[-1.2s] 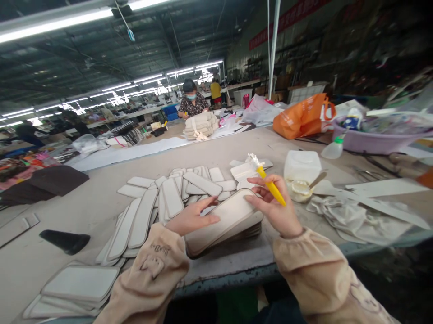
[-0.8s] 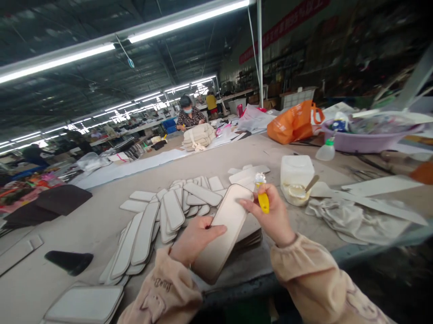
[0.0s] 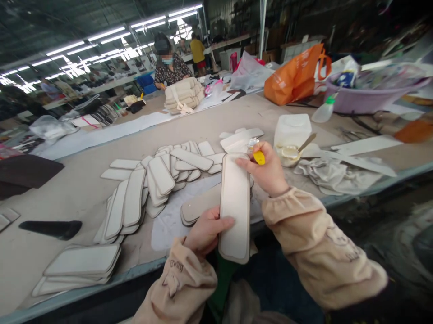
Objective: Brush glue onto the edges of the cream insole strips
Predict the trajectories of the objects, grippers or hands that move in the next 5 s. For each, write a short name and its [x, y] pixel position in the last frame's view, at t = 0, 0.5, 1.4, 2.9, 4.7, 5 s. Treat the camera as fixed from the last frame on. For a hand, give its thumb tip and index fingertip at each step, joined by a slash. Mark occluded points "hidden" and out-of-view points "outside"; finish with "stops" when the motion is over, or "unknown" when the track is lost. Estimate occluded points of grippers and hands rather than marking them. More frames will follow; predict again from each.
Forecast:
yellow glue brush: [258, 154] [255, 155] [255, 154] hidden [228, 173] [217, 181]
cream-lined rounded insole panel: [235, 208] [233, 211] [234, 210] [124, 270] outside outside
left hand: [238, 219]/[241, 211] [238, 221]/[243, 211] [240, 219]/[243, 211] [129, 265]/[141, 238] [134, 282]/[128, 262] [196, 223]/[180, 189]

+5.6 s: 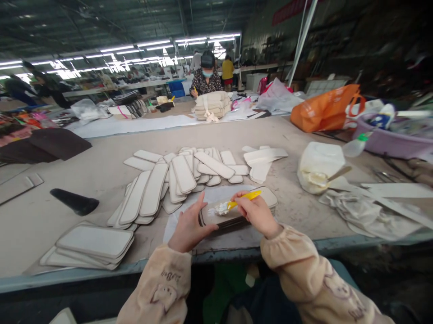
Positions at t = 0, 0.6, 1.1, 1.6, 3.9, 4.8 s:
yellow glue brush: [239, 201] [293, 188] [236, 210] [285, 192] [373, 176] [310, 178]
thin cream insole strip: hidden hidden hidden hidden [262, 157] [255, 194]
left hand: [217, 227]/[204, 193] [216, 226]/[204, 193] [217, 229]/[205, 194] [217, 226]/[206, 193] [257, 155]/[252, 153] [225, 191]/[222, 192]
right hand: [236, 198]/[233, 203] [288, 185]/[282, 188] [233, 208]/[230, 212] [284, 189]/[278, 195] [375, 170]/[365, 172] [294, 178]/[300, 175]

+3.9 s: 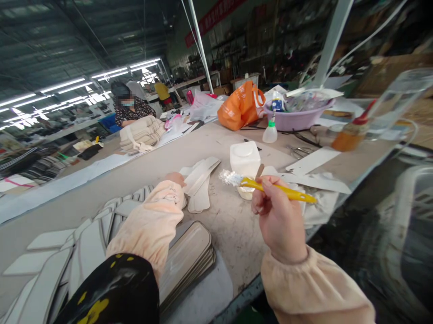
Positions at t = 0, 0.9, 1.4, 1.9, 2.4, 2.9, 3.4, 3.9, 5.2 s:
yellow glue brush: [267, 188] [210, 218] [200, 223] [199, 227] [199, 228] [204, 225] [188, 235] [176, 258] [172, 269]
beige rounded insole panel: [181, 258] [181, 258] [181, 258] [181, 258] [181, 258] [181, 258] [165, 279] [142, 286] [129, 289]
thin cream insole strip: [198, 177] [151, 276] [168, 268] [170, 271] [169, 274] [169, 274] [155, 288] [131, 298] [118, 299]
left hand: [190, 178]/[186, 178] outside/[84, 317] [114, 316]/[116, 308] [120, 313]/[121, 301] [120, 311]/[124, 302] [120, 311]/[125, 302] [103, 322]/[101, 303] outside/[40, 306] outside/[40, 313]
right hand: [265, 181]/[261, 184] [191, 229]/[203, 214] [189, 234]/[193, 221] [191, 239]/[193, 228] [192, 240]/[193, 229] [195, 237]/[198, 226] [177, 251]/[180, 234] [162, 278]/[167, 263] [148, 287]/[168, 260]

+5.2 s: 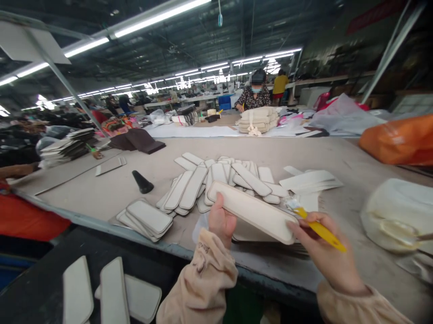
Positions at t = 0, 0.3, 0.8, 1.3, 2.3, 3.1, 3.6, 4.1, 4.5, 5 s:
yellow glue brush: [316, 228] [311, 226] [307, 226] [336, 222] [279, 224] [342, 225] [276, 228] [332, 229] [343, 227] [371, 232]
beige rounded insole panel: [253, 213] [253, 214] [237, 207] [223, 200] [202, 191] stops
thin cream insole strip: [253, 213] [254, 214] [237, 207] [223, 201] [202, 191] stops
left hand: [220, 193]/[226, 188] [232, 194]/[234, 190] [229, 194]/[228, 191] unknown
right hand: [292, 223]/[306, 221] [291, 224]/[303, 222] [285, 225]/[295, 220] [322, 219]/[323, 217] [276, 216]/[271, 233] [335, 218]/[332, 235] [275, 221]/[272, 241] [325, 221]/[330, 243] [334, 220]/[329, 240] [367, 224]/[363, 244]

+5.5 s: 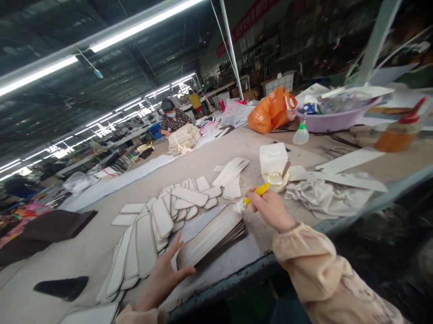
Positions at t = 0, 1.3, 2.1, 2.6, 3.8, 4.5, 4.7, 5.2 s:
yellow glue brush: [253, 196] [293, 175] [285, 175] [250, 191] [236, 203] stops
thin cream insole strip: hidden [231, 172] [223, 161] [206, 237] stops
left hand: [192, 264]/[179, 233] [221, 187]/[220, 188] [207, 175]/[208, 176] [171, 243]/[171, 245] [181, 250]/[181, 260] [181, 251]/[182, 259] [184, 256]/[181, 253] [185, 255]/[181, 253]
right hand: [249, 193]/[252, 207] [287, 169]/[283, 174] [277, 174]/[275, 169] [240, 194]/[245, 188] [228, 209]/[231, 203] stops

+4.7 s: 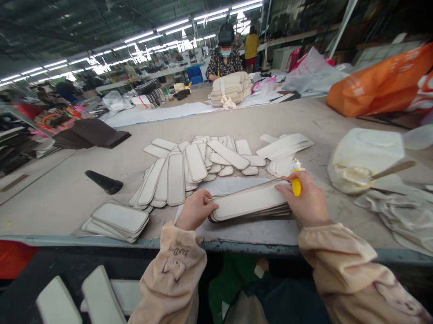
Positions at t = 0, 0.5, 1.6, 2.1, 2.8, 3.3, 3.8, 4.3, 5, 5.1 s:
yellow glue brush: [296, 183] [297, 182] [252, 197] [292, 187] [323, 176] [354, 165] [353, 170] [353, 169] [317, 176] [289, 183]
beige rounded insole panel: [249, 202] [249, 202] [249, 202] [249, 202] [252, 198] [265, 201] [279, 217] [250, 192] [184, 167] [184, 167]
thin cream insole strip: [249, 200] [247, 200] [244, 203] [246, 202] [252, 198] [265, 201] [278, 216] [250, 192] [184, 167] [184, 167]
left hand: [217, 204]/[213, 201] [217, 204]/[212, 201] [218, 203]/[212, 202] [217, 204]/[212, 203] [216, 200]/[215, 190] [246, 199]/[243, 208] [268, 225]/[266, 228] [235, 204]/[239, 191] [222, 217]/[209, 183] [225, 224]/[215, 189]
right hand: [279, 184]/[287, 179] [280, 185]/[288, 180] [246, 206]/[248, 200] [279, 193]/[284, 188] [296, 180]/[315, 174] [319, 169]/[344, 165] [324, 166]/[347, 167] [330, 161]/[347, 161] [319, 166]/[301, 173] [291, 174]/[277, 181]

